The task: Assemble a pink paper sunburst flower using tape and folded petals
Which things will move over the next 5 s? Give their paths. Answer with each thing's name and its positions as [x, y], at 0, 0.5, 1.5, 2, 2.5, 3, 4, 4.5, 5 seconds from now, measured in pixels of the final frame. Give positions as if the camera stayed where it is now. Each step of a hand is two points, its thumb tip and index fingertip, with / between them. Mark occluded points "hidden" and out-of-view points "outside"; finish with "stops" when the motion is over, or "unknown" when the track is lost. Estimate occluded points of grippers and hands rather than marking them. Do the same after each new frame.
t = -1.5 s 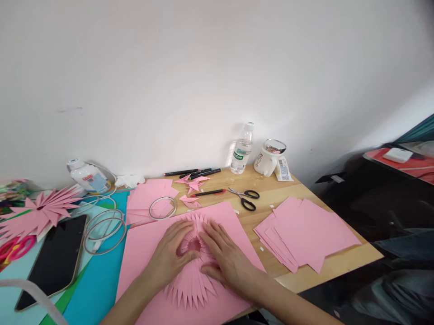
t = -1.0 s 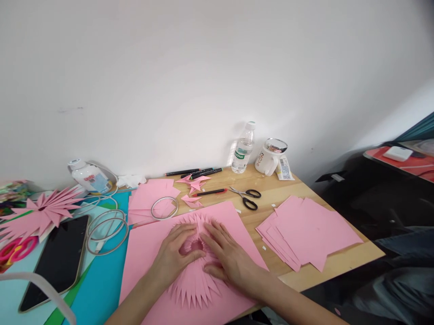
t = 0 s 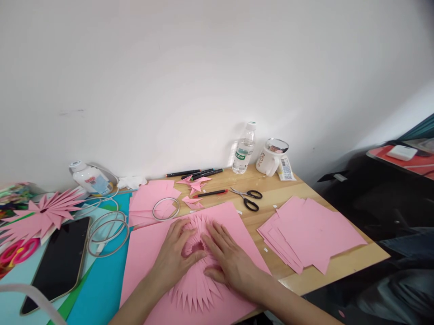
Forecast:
left hand: [203, 250]/[200, 234] [195, 240]/[201, 234] [199, 241]/[203, 238] [202, 245]/[199, 236] [196, 241]/[198, 233] [197, 240]/[198, 229] [206, 266]/[210, 237] [203, 258]/[208, 233] [190, 239]/[196, 226]
right hand: [208, 268]/[202, 236] [208, 267]/[202, 235] [206, 266]/[199, 234] [206, 269]/[203, 238] [207, 267]/[205, 235] [217, 253]/[216, 224] [223, 243]/[215, 237] [227, 245]/[220, 237] [233, 221]/[224, 218]

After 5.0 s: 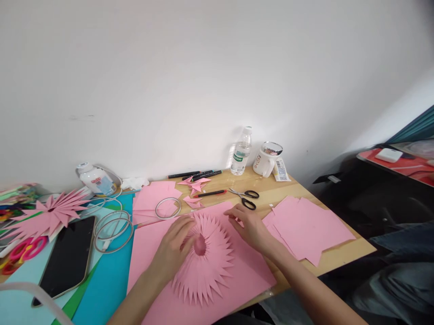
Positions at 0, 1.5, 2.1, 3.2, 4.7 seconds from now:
black-handled scissors: [244, 197] [226, 198] [220, 207] [218, 198] [222, 217]
thin white tape roll: [168, 208] [207, 215] [211, 222] [211, 217] [201, 214]
left hand: [192, 234]/[197, 222] [209, 226]/[205, 202] [218, 234]/[210, 212] [210, 229]/[200, 219] [203, 223]/[204, 211]
right hand: [231, 218]/[223, 216] [217, 206]/[218, 193] [215, 207]/[213, 198] [218, 201]/[214, 193] [230, 216]/[221, 213]

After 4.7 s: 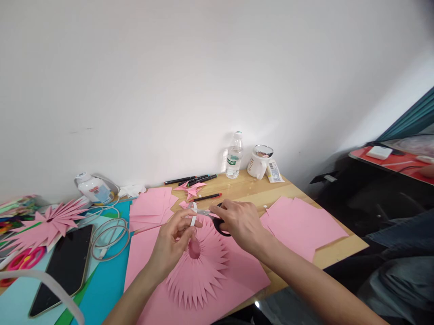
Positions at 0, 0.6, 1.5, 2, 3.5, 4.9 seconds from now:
black-handled scissors: [215, 219] [224, 215] [214, 225] [226, 211] [246, 202] [243, 200]
thin white tape roll: [194, 218] [194, 219] [190, 226] [182, 224] [156, 225] [156, 225]
left hand: [196, 226]/[197, 215] [195, 226]/[172, 189] [194, 229]/[177, 192] [182, 232]/[177, 196] [196, 208]/[185, 194] [196, 241]/[197, 212]
right hand: [223, 219]/[214, 216] [226, 217]/[217, 206] [217, 222]/[214, 221] [233, 209]/[224, 202] [248, 197]/[243, 195] [215, 224]/[214, 223]

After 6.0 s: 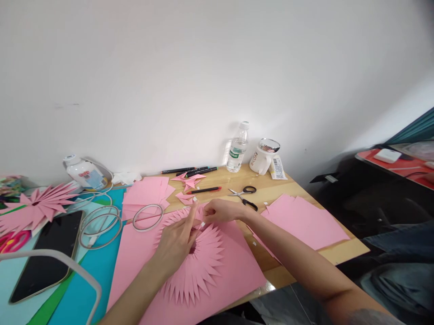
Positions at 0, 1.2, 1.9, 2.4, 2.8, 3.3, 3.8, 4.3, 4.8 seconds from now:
small white tape piece: [202, 224] [203, 221] [201, 221] [200, 221] [200, 221] [201, 213] [201, 206] [210, 203] [191, 201]
small white tape piece: [195, 200] [196, 200] [195, 200] [199, 204] [205, 202] [202, 213] [210, 191] [219, 189] [199, 185]
left hand: [198, 226]/[199, 201] [196, 226]/[198, 201] [195, 227]/[195, 201] [194, 226]/[200, 203] [191, 223]/[190, 199] [188, 220]/[192, 202] [185, 214]/[186, 193] [185, 229]/[193, 212] [188, 201]/[184, 201]
right hand: [207, 221]/[213, 222] [205, 216]/[206, 216] [202, 225]/[208, 226] [202, 205]/[198, 202] [205, 203]/[209, 206] [203, 218]/[210, 223] [202, 208]/[210, 195] [208, 203]/[217, 193] [196, 196]/[200, 193]

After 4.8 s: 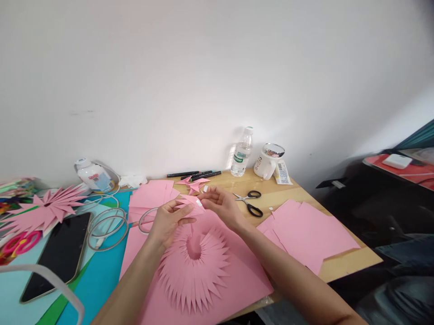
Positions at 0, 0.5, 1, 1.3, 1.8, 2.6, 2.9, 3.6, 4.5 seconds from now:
small white tape piece: [199, 204] [200, 203] [203, 204] [202, 203] [201, 203] [201, 209] [201, 212] stops
left hand: [195, 204]/[191, 205] [195, 206]/[193, 203] [197, 205]/[194, 202] [195, 205]/[193, 202] [193, 205]/[191, 201] [193, 210]/[191, 205] [194, 212]/[193, 208] [194, 209]/[192, 207] [199, 212]/[199, 211]
right hand: [203, 199]/[206, 196] [206, 202]/[208, 209] [205, 203]/[203, 208] [206, 202]/[200, 207] [206, 201]/[200, 207] [202, 205]/[203, 209] [201, 209]/[206, 205] [200, 206]/[198, 209] [209, 210]/[202, 214]

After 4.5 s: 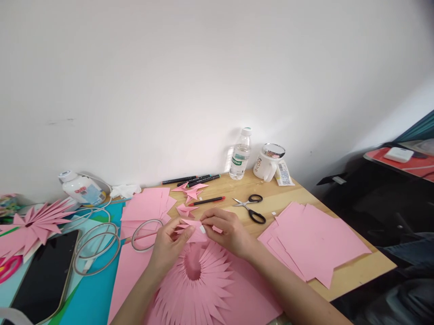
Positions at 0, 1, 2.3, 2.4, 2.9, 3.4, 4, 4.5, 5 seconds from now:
small white tape piece: [202, 229] [201, 232] [202, 238] [202, 240] [191, 218] [197, 221] hidden hidden hidden
left hand: [197, 227]/[197, 225] [197, 229]/[199, 226] [196, 232]/[199, 232] [195, 233]/[197, 234] [183, 220]/[184, 211] [191, 224]/[191, 220] [195, 226]/[198, 221] stops
right hand: [207, 225]/[200, 230] [206, 228]/[202, 235] [203, 233]/[204, 238] [203, 226]/[205, 231] [204, 231]/[208, 232] [203, 223]/[199, 223] [205, 221]/[199, 224] [204, 222]/[198, 225] [203, 222]/[200, 229]

